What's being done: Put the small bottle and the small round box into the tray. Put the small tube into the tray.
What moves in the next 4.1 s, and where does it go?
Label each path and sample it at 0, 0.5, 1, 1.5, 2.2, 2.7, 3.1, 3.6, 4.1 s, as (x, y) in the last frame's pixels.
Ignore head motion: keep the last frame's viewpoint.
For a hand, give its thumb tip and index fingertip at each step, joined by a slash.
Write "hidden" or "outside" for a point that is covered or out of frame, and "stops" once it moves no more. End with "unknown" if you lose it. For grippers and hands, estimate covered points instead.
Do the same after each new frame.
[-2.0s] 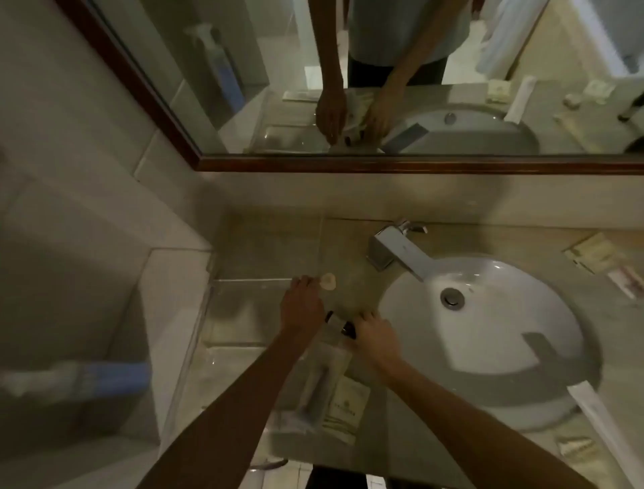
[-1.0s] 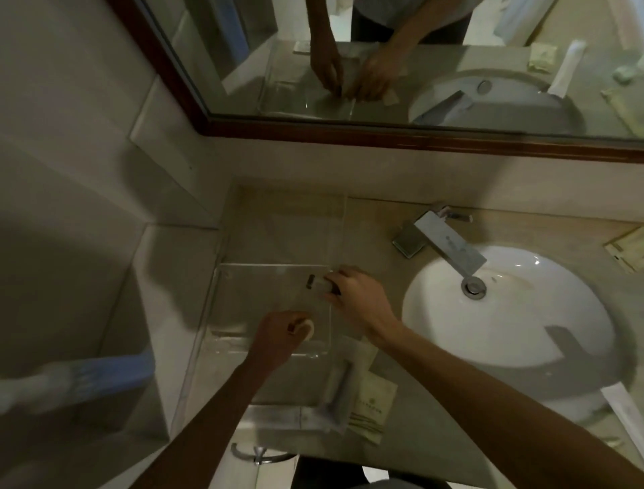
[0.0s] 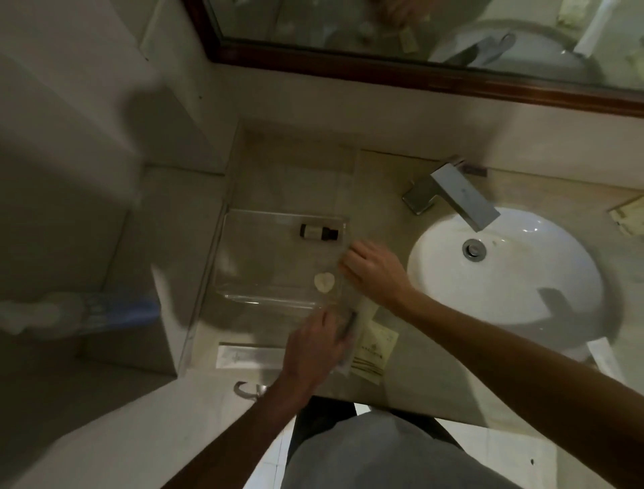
translucent packet with small tube and razor: (347, 328) (324, 307) (273, 238) (280, 236) (264, 232) (265, 229) (269, 233) (264, 231) (264, 231)
narrow yellow packet: (366, 313) (366, 313) (366, 313) (355, 326) (292, 278) (279, 276) stops
left hand: (349, 331)/(334, 322) (302, 321)/(302, 304) (250, 246)/(253, 225) (265, 249)/(265, 231) (270, 283)/(280, 268) (249, 263)/(256, 238) (260, 264)/(262, 234) (355, 280)/(357, 240) outside
right hand: (343, 263)/(345, 261) (359, 301)/(357, 268) (326, 227)/(324, 228) (376, 309)/(362, 291) (307, 272)/(299, 266) (305, 255)/(298, 236) (304, 258)/(297, 239) (362, 263)/(362, 242) outside

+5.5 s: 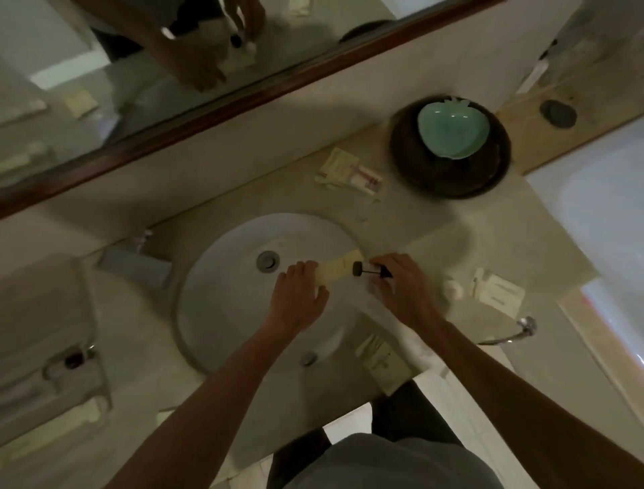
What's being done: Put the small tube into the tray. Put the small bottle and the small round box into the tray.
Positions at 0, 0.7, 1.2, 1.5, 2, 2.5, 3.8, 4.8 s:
narrow yellow packet: (48, 432) (48, 432) (48, 432) (48, 432) (47, 431) (24, 446) hidden hidden
narrow yellow packet: (335, 268) (29, 416) (22, 423) (30, 416) outside outside hidden hidden
pair of small black-capped bottles: (371, 269) (70, 375) (69, 377) (71, 375) (76, 371) stops
yellow striped sachet: (166, 416) (166, 416) (166, 416) (166, 416) (166, 416) (166, 416) (14, 437) hidden
long white package: (404, 338) hidden hidden hidden hidden hidden hidden (427, 337)
left hand: (321, 287)/(313, 270) (29, 429)/(24, 414) (22, 432)/(25, 415) (19, 422)/(20, 413) (33, 445)/(36, 439) (75, 462)/(78, 444) (3, 465)/outside (404, 318)/(407, 311)
right hand: (377, 280)/(374, 265) (77, 381)/(70, 366) (76, 383)/(69, 369) (72, 383)/(71, 369) (69, 421)/(57, 412) (92, 413)/(82, 415) (31, 455)/(34, 451) (455, 305)/(458, 283)

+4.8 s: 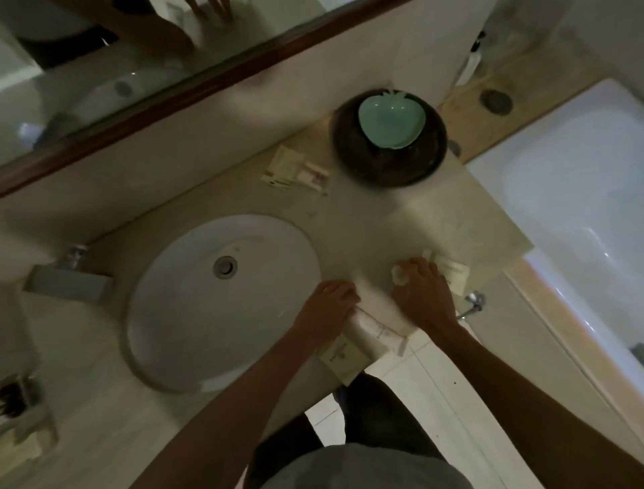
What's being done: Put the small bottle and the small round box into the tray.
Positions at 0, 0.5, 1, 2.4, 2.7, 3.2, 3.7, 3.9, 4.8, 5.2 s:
small round white box: (399, 274) (393, 268) (382, 272) (385, 249) (386, 250) (274, 281) outside outside outside outside
small clear packet of cotton pads and swabs: (312, 177) (312, 177) (312, 177) (321, 186) (334, 208) (258, 273) outside outside outside outside
long white package: (370, 325) (367, 305) (348, 303) (355, 284) stops
left hand: (350, 309)/(355, 302) (357, 295)/(356, 286) (356, 284)/(323, 261) (321, 205)/(309, 195) (331, 229)/(320, 196) (240, 281)/(247, 261) outside outside outside (44, 414)/(34, 392)
right hand: (400, 290)/(400, 269) (383, 274)/(394, 262) (375, 286)/(384, 273) (383, 266)/(387, 251) (383, 268)/(388, 251) (277, 296)/(284, 273) (13, 444)/(24, 412) outside (5, 444)/(8, 425) (51, 411)/(62, 399)

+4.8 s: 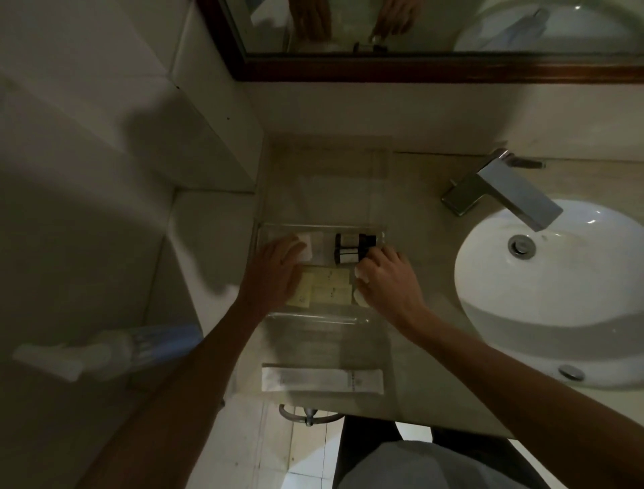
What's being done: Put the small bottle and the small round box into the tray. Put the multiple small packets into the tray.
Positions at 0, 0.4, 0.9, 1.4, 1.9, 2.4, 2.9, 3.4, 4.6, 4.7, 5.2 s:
yellow striped sachet: outside outside outside outside outside outside outside outside (320, 284) (322, 283) (329, 285)
yellow striped sachet: outside outside outside outside outside outside outside outside (291, 282) stops
left hand: (300, 266)/(300, 247) (425, 288)/(421, 263) outside outside outside outside outside outside (290, 306)/(283, 261) (289, 306)/(284, 257) (283, 304)/(291, 261)
right hand: (359, 283)/(362, 269) (430, 289)/(437, 284) outside outside outside outside outside outside (317, 314)/(324, 269) (318, 315)/(325, 267) (337, 300)/(335, 269)

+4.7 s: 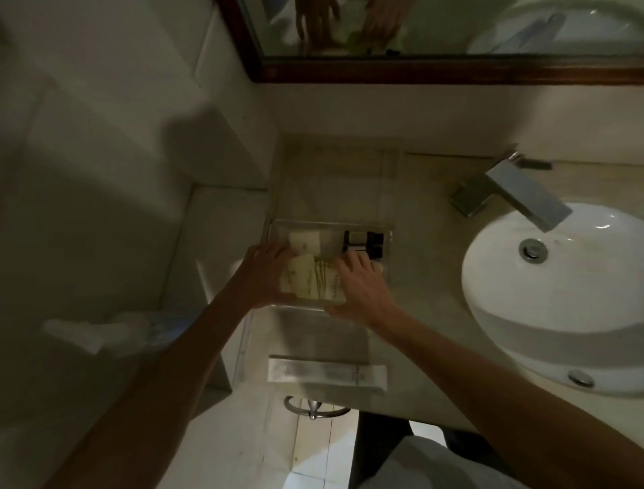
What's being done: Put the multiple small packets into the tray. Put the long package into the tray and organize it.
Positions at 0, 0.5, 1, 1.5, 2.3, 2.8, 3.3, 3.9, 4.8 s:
yellow striped sachet: (330, 279) (337, 282) (347, 288) stops
long white package: (327, 373) (327, 373) (329, 375) (324, 282) (331, 264) (325, 263) stops
long white package: outside outside outside outside outside outside outside (485, 295) (373, 265)
left hand: (298, 298)/(294, 252) (292, 296)/(301, 255) (318, 387)/(310, 355) (295, 282)/(297, 270) (318, 280)/(310, 245) (595, 323)/(624, 291) outside (472, 297)/(468, 286) (346, 303)/(349, 295)
right hand: (326, 308)/(334, 262) (344, 295)/(344, 265) (359, 397)/(354, 370) (355, 291)/(353, 278) (345, 283)/(354, 247) outside outside (502, 308)/(495, 291) (390, 278)/(384, 263)

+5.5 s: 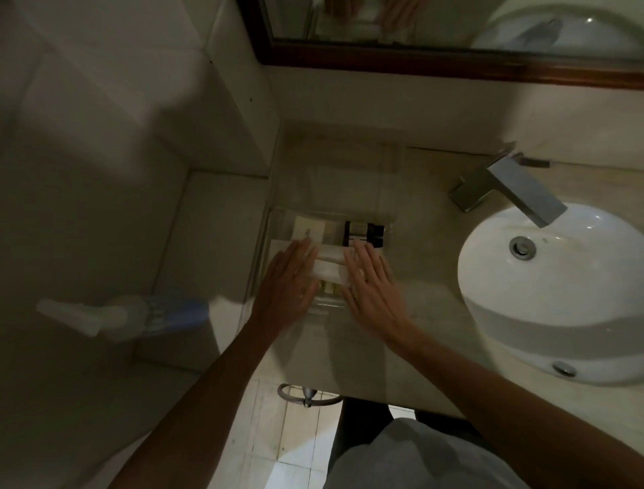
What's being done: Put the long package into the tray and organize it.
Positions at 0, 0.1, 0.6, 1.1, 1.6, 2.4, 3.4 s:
clear plastic tray: (328, 259) (328, 259) (328, 259) (326, 259) (327, 255) (330, 219) (337, 174)
left hand: (314, 279)/(312, 248) (317, 289)/(314, 257) (320, 279)/(305, 244) (305, 304)/(265, 239) (303, 298)/(272, 236) (301, 251)/(290, 231) (302, 209)/(300, 183)
right hand: (344, 284)/(351, 249) (343, 290)/(351, 254) (340, 274)/(358, 242) (362, 305)/(398, 249) (356, 302)/(386, 242) (362, 261)/(387, 234) (367, 208)/(384, 187)

